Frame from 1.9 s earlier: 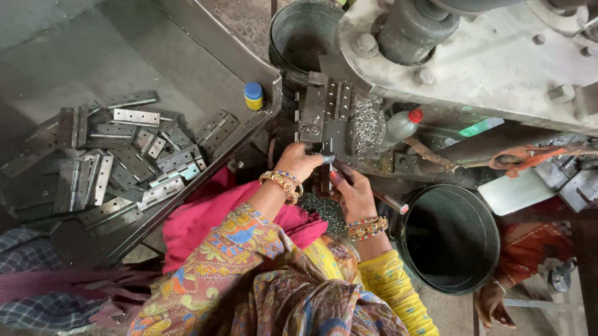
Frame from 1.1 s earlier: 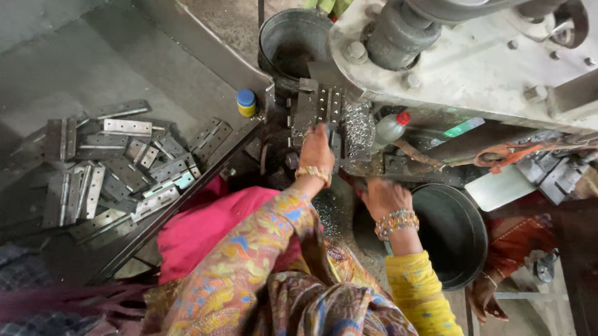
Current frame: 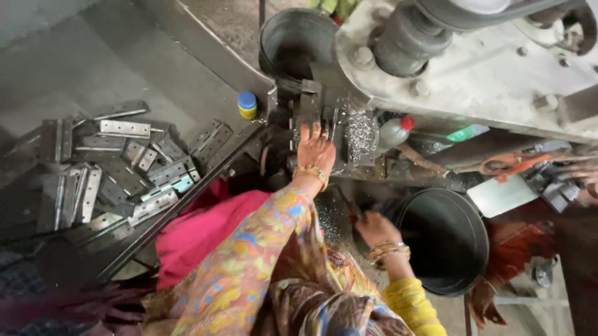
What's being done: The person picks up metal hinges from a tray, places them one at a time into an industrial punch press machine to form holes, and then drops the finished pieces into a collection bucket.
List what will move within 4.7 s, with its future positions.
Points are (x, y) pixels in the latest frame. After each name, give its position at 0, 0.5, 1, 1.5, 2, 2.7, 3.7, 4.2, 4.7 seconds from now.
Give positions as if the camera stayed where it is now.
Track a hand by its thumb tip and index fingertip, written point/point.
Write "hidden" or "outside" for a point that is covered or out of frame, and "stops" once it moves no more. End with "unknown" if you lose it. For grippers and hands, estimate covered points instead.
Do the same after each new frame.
metal lever handle with red tip: (353, 210) (362, 210) (366, 202) (359, 192) (350, 221) (358, 201) (350, 211) (380, 184) (366, 191)
dark steel hinge: (332, 121) (333, 109) (339, 160) (328, 146) (327, 137) (335, 126) (331, 106) (333, 111) (333, 111)
dark steel hinge: (210, 141) (210, 141) (210, 141) (210, 141) (210, 141) (210, 141) (210, 141) (205, 122) (199, 149)
left hand: (329, 144)/(326, 136) (331, 133)/(329, 126) (329, 177)/(330, 162) (325, 165)/(322, 160) (323, 146)/(322, 148) (328, 151)/(325, 147) (327, 132)/(326, 123) (217, 134)/(206, 113) (195, 158)/(184, 152)
right hand: (352, 218)/(363, 221) (360, 216)/(368, 220) (373, 183)/(388, 182) (363, 190)/(375, 192) (354, 220)/(363, 234) (365, 200)/(373, 218) (352, 213)/(361, 227) (379, 179)/(390, 182) (364, 188)/(374, 190)

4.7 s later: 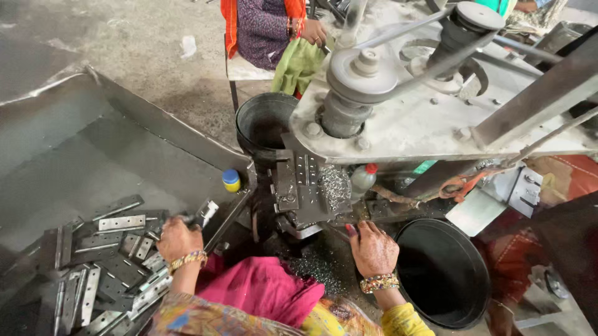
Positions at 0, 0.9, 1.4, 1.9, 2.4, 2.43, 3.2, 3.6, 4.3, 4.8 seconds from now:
metal lever handle with red tip: (351, 231) (346, 236) (345, 240) (347, 253) (345, 256) (347, 254) (357, 248) (353, 244) (351, 244) (349, 258)
dark steel hinge: (306, 171) (306, 171) (305, 149) hidden hidden hidden hidden hidden hidden hidden
dark steel hinge: (199, 217) (312, 197) (310, 181) (308, 161) (309, 168) (312, 167) (322, 208) (314, 195) (314, 173) (314, 164)
left hand: (196, 227)/(185, 223) (314, 211)/(309, 204) (313, 195)/(307, 183) (314, 190)/(309, 184) (310, 185)/(307, 176) (310, 186)/(308, 177) (318, 220)/(320, 211) (318, 206)/(315, 203) (318, 197)/(314, 198) (314, 191)/(311, 184)
right hand: (350, 229)/(360, 230) (352, 241)/(360, 238) (352, 243)/(367, 260) (350, 248)/(364, 261) (348, 257)/(354, 266) (350, 255)/(357, 266) (363, 224)/(368, 231) (356, 230)/(365, 236) (361, 246)/(366, 254) (356, 258)/(358, 265)

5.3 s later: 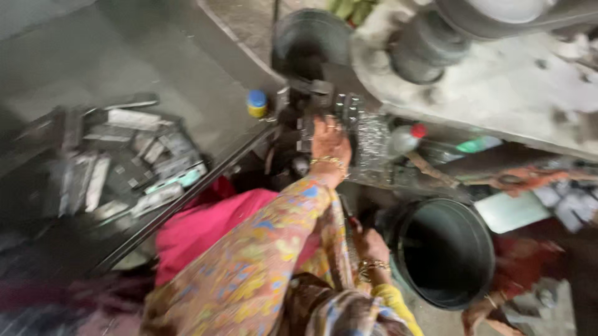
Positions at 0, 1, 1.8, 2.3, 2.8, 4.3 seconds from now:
metal lever handle with red tip: (352, 222) (350, 194) (364, 186) (360, 201) (361, 207) (360, 211)
dark steel hinge: (347, 112) (344, 110) (344, 110) (344, 110) (352, 98) hidden
shiny steel hinge: (134, 119) (230, 120) (340, 158) (339, 144) (347, 135) (342, 121)
left hand: (342, 134)/(339, 123) (212, 123)/(208, 111) (323, 155)/(320, 145) (339, 158)/(334, 155) (339, 151)/(335, 146) (344, 148)/(339, 130)
right hand: (355, 222)/(363, 237) (347, 193)/(362, 186) (351, 179)/(366, 175) (367, 210)/(373, 206) (365, 207)/(375, 221) (363, 221)/(376, 222)

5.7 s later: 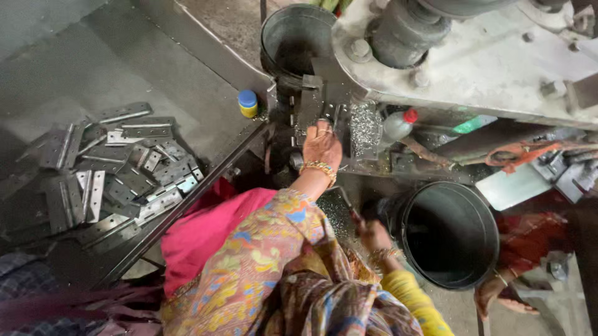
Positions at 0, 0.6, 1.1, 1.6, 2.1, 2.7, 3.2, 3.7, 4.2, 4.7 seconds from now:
metal lever handle with red tip: (353, 213) (359, 208) (362, 209) (373, 202) (373, 196) (360, 191) (356, 198) (363, 196) (359, 212) (355, 218)
shiny steel hinge: (335, 121) (336, 117) (336, 115) (336, 115) (336, 115) (336, 115) (341, 100) (343, 91) hidden hidden
grey steel hinge: (148, 131) (148, 131) (148, 131) (152, 131) (154, 145) (333, 146) (333, 138) (334, 125) (335, 112) (338, 111)
left hand: (330, 147)/(325, 143) (331, 140)/(332, 128) (311, 140)/(310, 133) (166, 142)/(159, 125) (163, 151)/(156, 140) (334, 165)/(329, 152) (333, 146)/(331, 131) (335, 145)/(332, 136) (335, 136)/(333, 124) (333, 130)/(332, 119)
right hand: (360, 215)/(364, 227) (365, 213)/(370, 226) (367, 217)/(380, 213) (380, 198)/(394, 205) (369, 195)/(381, 198) (367, 201)/(374, 192) (361, 206)/(371, 212) (373, 201)/(382, 212) (364, 209)/(373, 220) (358, 217)/(367, 235)

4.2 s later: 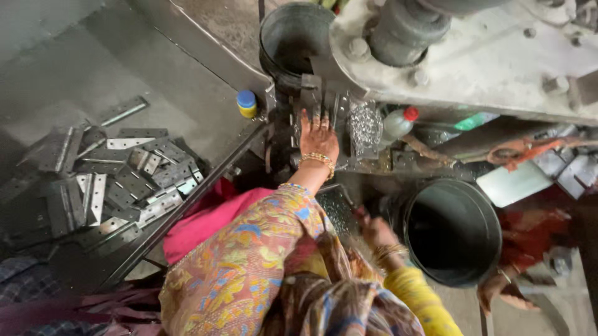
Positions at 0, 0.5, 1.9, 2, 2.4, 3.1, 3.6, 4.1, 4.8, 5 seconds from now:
metal lever handle with red tip: (357, 211) (353, 217) (353, 210) (356, 201) (356, 204) (358, 218) (389, 199) (395, 182) (379, 217) (379, 217)
grey steel hinge: (331, 110) (333, 109) (328, 136) (326, 126) (327, 117) (326, 111) (334, 121) stops
dark steel hinge: (61, 149) (61, 149) (61, 149) (61, 149) (61, 149) (23, 155) outside (57, 153) (315, 187) (319, 191)
left hand: (330, 134)/(328, 122) (328, 128)/(327, 117) (326, 153)/(323, 150) (328, 150)/(325, 147) (328, 142)/(325, 141) (324, 137)/(323, 124) (47, 153)/(31, 143) (80, 155)/(78, 150) (302, 189)/(297, 173) (306, 188)/(300, 172)
right hand: (362, 208)/(372, 218) (356, 216)/(365, 234) (363, 214)/(369, 219) (365, 207)/(376, 220) (364, 207)/(378, 222) (367, 224)/(380, 234) (395, 191)/(403, 189) (407, 170)/(418, 175) (313, 195)/(325, 180) (312, 199)/(328, 174)

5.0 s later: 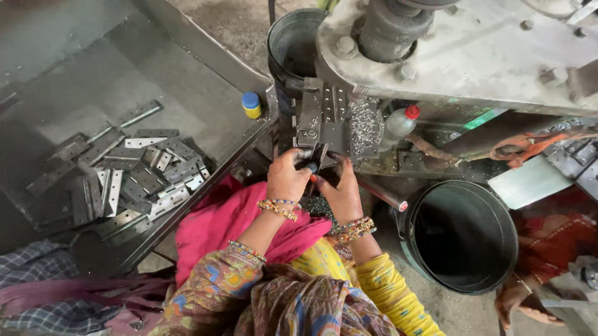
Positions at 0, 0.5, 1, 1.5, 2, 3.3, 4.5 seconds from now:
metal lever handle with red tip: (378, 192) (361, 179) (363, 192) (361, 205) (364, 206) (361, 194) (362, 203)
grey steel hinge: (335, 105) (335, 105) (335, 105) (334, 84) hidden hidden hidden
dark steel hinge: (319, 162) (327, 148) (335, 132) (336, 123) (336, 119) (346, 142) (338, 117)
left hand: (309, 167)/(304, 153) (324, 142)/(314, 130) (340, 148)/(334, 148) (340, 146)/(334, 141) (340, 139)/(338, 129) (349, 156)/(351, 144) (336, 141)/(333, 131)
right hand: (314, 175)/(330, 152) (355, 175)/(369, 154) (369, 202)/(378, 202) (371, 211)/(376, 208) (366, 211)/(371, 215) (356, 198)/(373, 198) (368, 206)/(377, 225)

